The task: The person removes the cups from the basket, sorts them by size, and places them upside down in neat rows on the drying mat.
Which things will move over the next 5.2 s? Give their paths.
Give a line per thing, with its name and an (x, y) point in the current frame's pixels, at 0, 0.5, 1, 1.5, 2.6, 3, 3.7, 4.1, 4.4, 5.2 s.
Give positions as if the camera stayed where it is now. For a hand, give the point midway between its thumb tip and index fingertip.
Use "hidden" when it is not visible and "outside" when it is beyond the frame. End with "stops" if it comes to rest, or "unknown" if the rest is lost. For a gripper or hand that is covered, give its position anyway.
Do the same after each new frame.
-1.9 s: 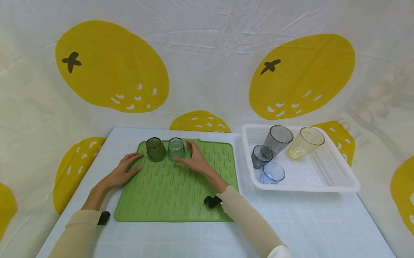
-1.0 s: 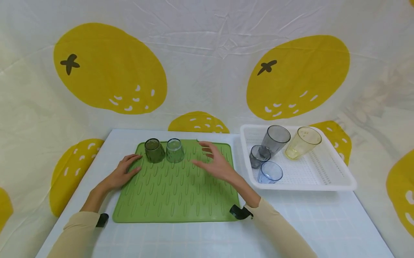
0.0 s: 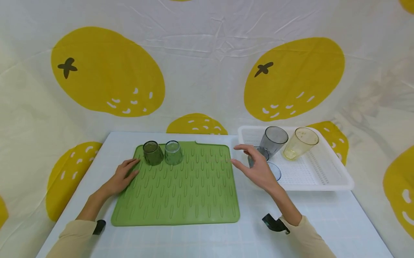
small clear blue cup: (272, 173) (272, 173) (272, 173) (268, 172) (273, 166) (275, 162) (271, 152) (265, 148) (261, 147) (240, 147)
left hand: (135, 167) (136, 167) (136, 167) (135, 167) (136, 167) (135, 167) (135, 166) (134, 163) (134, 160) (148, 153)
right hand: (233, 156) (256, 162) (267, 166) (265, 172) (271, 168) (270, 162) (268, 152) (261, 148) (256, 147) (237, 147)

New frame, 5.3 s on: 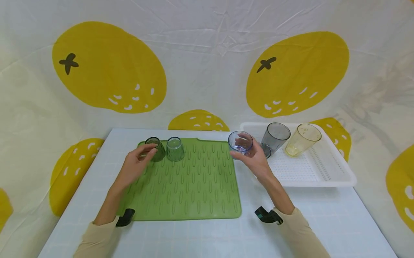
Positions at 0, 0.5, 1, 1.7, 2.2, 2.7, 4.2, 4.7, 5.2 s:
small clear blue cup: (240, 144) (227, 145) (214, 150) (202, 154) (200, 156) (202, 156) (204, 147) (202, 143) (200, 143)
left hand: (153, 150) (170, 149) (186, 149) (201, 148) (202, 150) (196, 150) (179, 158) (165, 162) (152, 164)
right hand: (236, 144) (223, 146) (209, 149) (199, 155) (198, 160) (202, 157) (201, 145) (198, 141) (196, 139)

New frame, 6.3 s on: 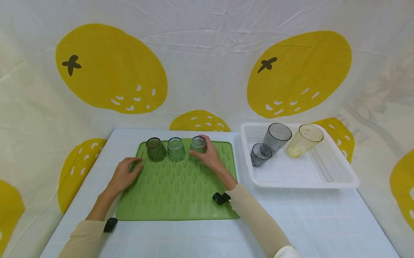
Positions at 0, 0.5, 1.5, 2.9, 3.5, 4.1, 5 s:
right hand: (192, 145) (191, 147) (193, 147) (212, 145) (234, 143) (253, 144) (261, 154)

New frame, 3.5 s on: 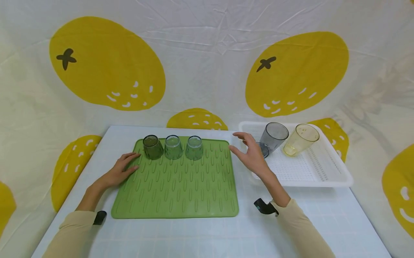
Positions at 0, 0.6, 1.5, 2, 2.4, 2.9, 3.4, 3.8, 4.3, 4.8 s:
small smoky gray cup: (262, 151) (262, 151) (258, 153) (258, 156) (258, 159) (257, 159) (258, 158) (260, 153) (261, 149) (255, 145)
right hand: (232, 142) (250, 143) (259, 153) (261, 158) (259, 160) (255, 160) (256, 159) (257, 156) (256, 151) (250, 148)

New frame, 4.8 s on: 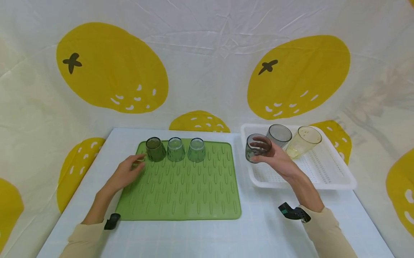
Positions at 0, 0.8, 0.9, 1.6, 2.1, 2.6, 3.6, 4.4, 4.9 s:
small smoky gray cup: (257, 147) (237, 148) (234, 149) (216, 154) (207, 159) (202, 163) (205, 163) (208, 160) (208, 159)
left hand: (142, 160) (161, 156) (163, 156) (182, 154) (195, 152) (206, 156) (202, 157) (198, 162) (194, 164)
right hand: (252, 150) (233, 150) (229, 151) (211, 156) (203, 160) (199, 165) (206, 166) (207, 158) (207, 155)

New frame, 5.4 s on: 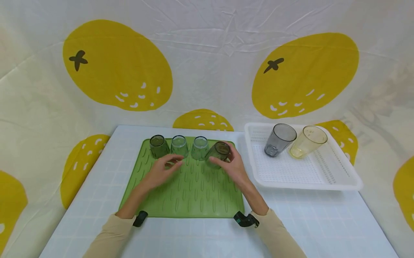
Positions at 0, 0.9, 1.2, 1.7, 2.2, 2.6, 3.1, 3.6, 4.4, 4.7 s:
left hand: (181, 162) (152, 160) (143, 159) (140, 160) (141, 161) stops
right hand: (215, 151) (220, 145) (220, 144) (218, 144) (218, 144) (217, 145) (218, 144) (220, 141) (241, 128) (255, 125)

